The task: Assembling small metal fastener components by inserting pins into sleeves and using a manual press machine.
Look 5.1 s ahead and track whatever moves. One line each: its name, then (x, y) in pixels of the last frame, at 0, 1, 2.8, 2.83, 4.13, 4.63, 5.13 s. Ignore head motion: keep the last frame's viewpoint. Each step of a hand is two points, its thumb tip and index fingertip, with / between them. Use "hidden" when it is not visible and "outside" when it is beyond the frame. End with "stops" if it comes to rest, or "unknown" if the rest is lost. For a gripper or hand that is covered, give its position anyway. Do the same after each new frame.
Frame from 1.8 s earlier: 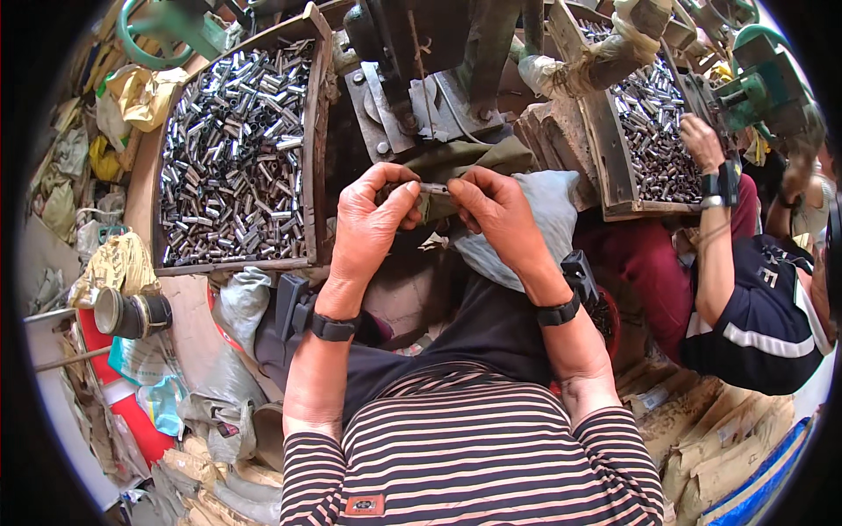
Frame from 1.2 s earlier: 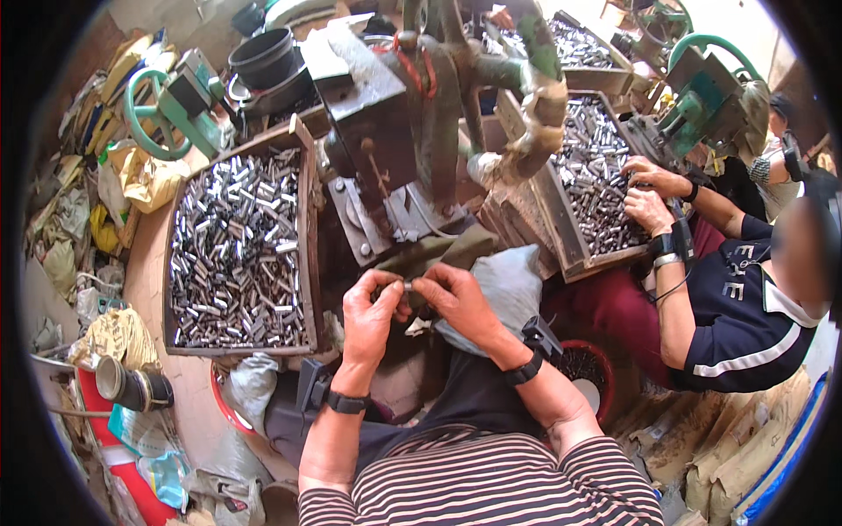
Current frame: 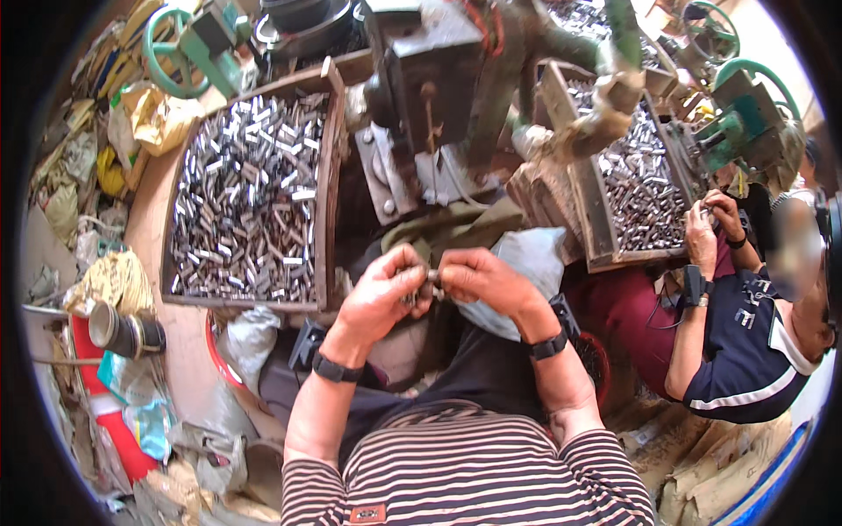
shiny metal sleeve fastener: (433, 275) (442, 250) (377, 199) (374, 192) (385, 152) (384, 155) (374, 149)
cloth-wrapped press wheel handle: (600, 121) (600, 121) (600, 121) (600, 121) (618, 94) (632, 54) (629, 74)
left hand: (419, 268)/(419, 269) (434, 245)/(431, 258) (364, 199)/(368, 200) (361, 193)/(365, 194) (382, 150)/(379, 154) (379, 144)/(382, 147) (364, 146)/(362, 153)
right hand: (439, 271)/(448, 289) (449, 247)/(463, 257) (582, 177)/(583, 171) (590, 170)/(591, 163) (569, 107)/(570, 109) (584, 69)/(587, 78) (573, 89)/(577, 95)

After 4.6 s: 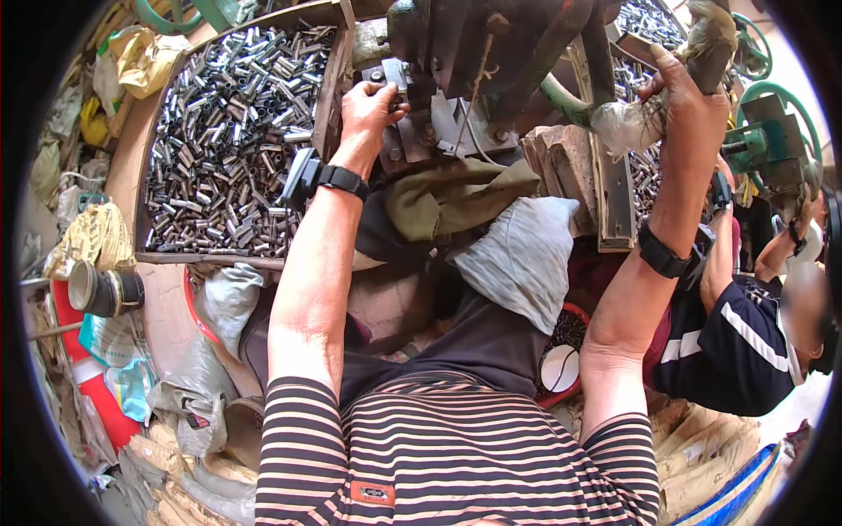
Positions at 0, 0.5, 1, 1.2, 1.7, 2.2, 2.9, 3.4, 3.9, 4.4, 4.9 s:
cloth-wrapped press wheel handle: (708, 55) (696, 71) (693, 71) (652, 108) (681, 58) (670, 117) (674, 105) (669, 115) (627, 100) stops
left hand: (393, 83)/(395, 87) (376, 84)/(371, 91) (396, 86)/(397, 92) (398, 86)/(399, 94) (380, 89)/(381, 86) (413, 85)/(407, 90) (298, 140)/(300, 127) (147, 260)/(154, 249) (193, 219)/(211, 226) (211, 202)/(216, 200) (201, 220)/(205, 220)
right hand: (657, 53)/(656, 62) (639, 68)/(640, 75) (648, 64)/(647, 76) (617, 87)/(620, 94) (638, 55)/(645, 64) (624, 96)/(629, 96) (626, 90)/(626, 89) (610, 141)/(610, 135) (432, 97)/(427, 95) (345, 98)/(347, 103) (305, 140)/(309, 141)

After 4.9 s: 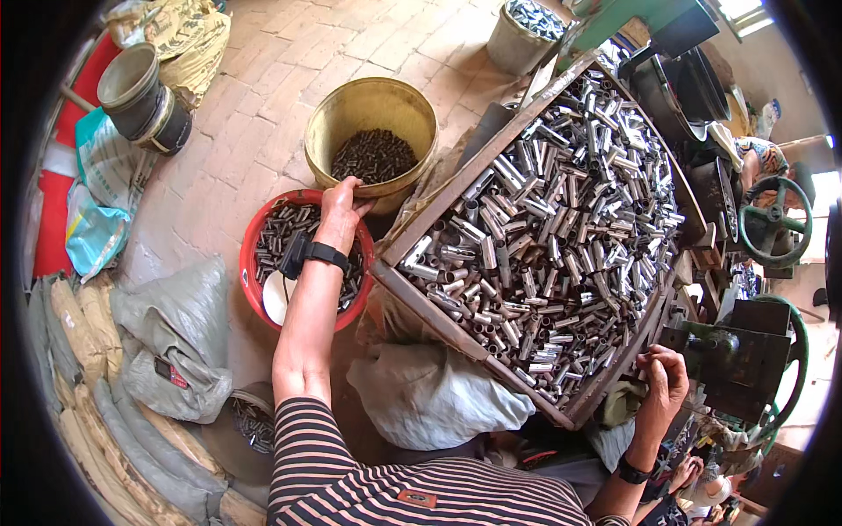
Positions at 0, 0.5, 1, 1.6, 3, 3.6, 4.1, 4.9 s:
yellow plastic bucket: (371, 139) (356, 145) (274, 311) (271, 345) (315, 467) (261, 488) outside hidden
left hand: (358, 179)/(359, 181) (319, 187)/(327, 189) (263, 269)/(271, 273) (236, 299)/(245, 296) (262, 438)/(272, 429) (315, 441)/(326, 429) (337, 406)/(351, 394) (260, 378)/(284, 351)
right hand: (657, 361)/(654, 359) (632, 376)/(629, 373) (579, 412)/(578, 402) (497, 442)/(500, 429) (340, 476)/(343, 467) (324, 486)/(328, 476) outside outside

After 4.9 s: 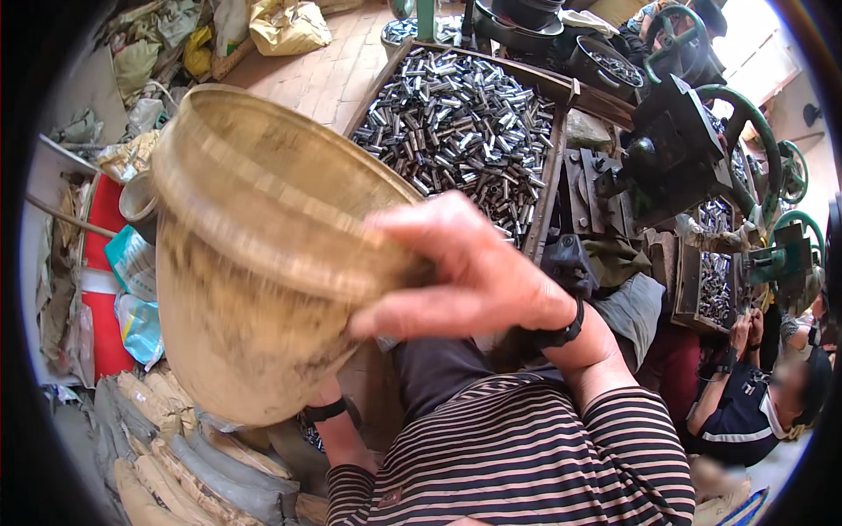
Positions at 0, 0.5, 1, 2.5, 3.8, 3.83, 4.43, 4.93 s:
yellow plastic bucket: (270, 250) (355, 151) (373, 122) (327, 91) (304, 126) (305, 125) (308, 120) (290, 145)
left hand: (287, 325)/(300, 305) (268, 257)/(289, 235) (236, 221)/(255, 203) (202, 178)/(214, 168) (246, 201)/(255, 189) (244, 198)/(253, 186) (198, 192)/(210, 178) (194, 223)/(204, 207)
right hand: (368, 323)/(361, 267) (485, 129)/(467, 110) (522, 112)/(497, 102) (481, 132)/(463, 110) (417, 166)/(421, 132) (420, 166)/(423, 129) (442, 139)/(443, 120) (431, 198)/(431, 159)

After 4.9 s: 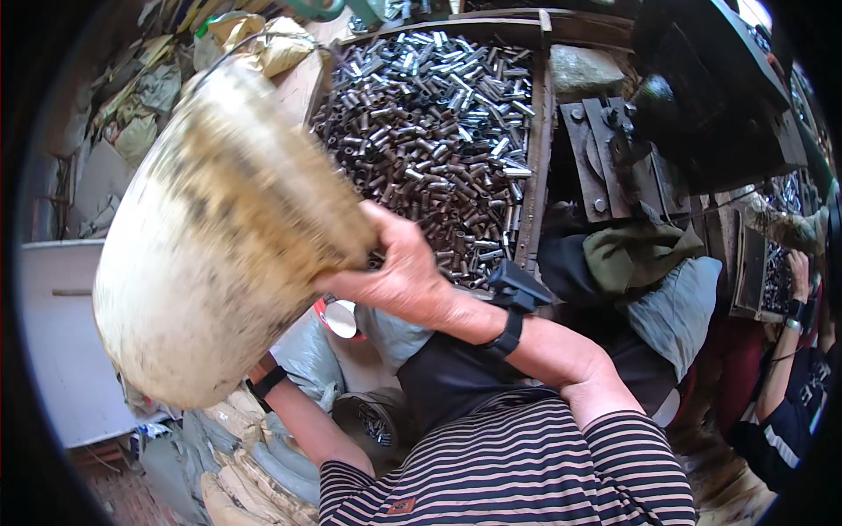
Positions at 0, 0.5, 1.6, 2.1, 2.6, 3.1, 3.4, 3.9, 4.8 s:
yellow plastic bucket: (226, 239) (217, 252) (211, 219) (202, 213) (203, 311) (240, 366) (300, 395) (276, 393) (260, 311)
left hand: (199, 308)/(207, 287) (220, 303)/(228, 284) (195, 270)/(205, 251) (182, 283)/(191, 264) (233, 338)/(238, 319) (291, 429)/(296, 411) (291, 433)/(291, 416) (300, 435)/(296, 421) (274, 336)/(277, 332)
right hand: (316, 288)/(321, 229) (307, 308)/(333, 267) (310, 261)/(315, 210) (301, 260)/(303, 199) (286, 375)/(295, 342) (306, 404)/(300, 398) (345, 413)/(343, 412) (317, 410)/(292, 405) (462, 435)/(462, 398)

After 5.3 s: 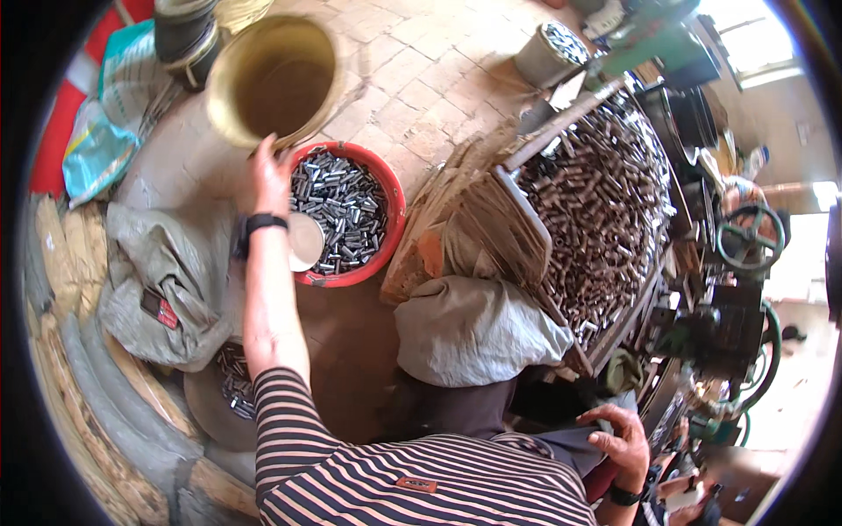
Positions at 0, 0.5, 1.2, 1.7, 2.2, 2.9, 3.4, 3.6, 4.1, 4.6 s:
yellow plastic bucket: (276, 84) (423, 106) (490, 116) hidden hidden hidden hidden hidden hidden hidden
small dark metal sleeve: hidden hidden hidden hidden (580, 246) (567, 363) (558, 379) (598, 370) (575, 357) (554, 358)
left hand: (277, 139)/(275, 134) (403, 137)/(394, 136) (387, 180)/(387, 173) (586, 275)/(592, 254) (583, 255)/(579, 244) (567, 369)/(567, 356) (561, 386)/(562, 370) (604, 374)/(603, 362) (581, 360)/(580, 349) (560, 363)/(559, 349)
right hand: (587, 440)/(586, 420) (594, 444)/(594, 427) (594, 408)/(592, 394) (612, 387)/(611, 378) (624, 357)/(622, 351) (653, 441)/(656, 434) (638, 472)/(635, 466) (631, 495)/(631, 491) (597, 517)/(596, 511) outside

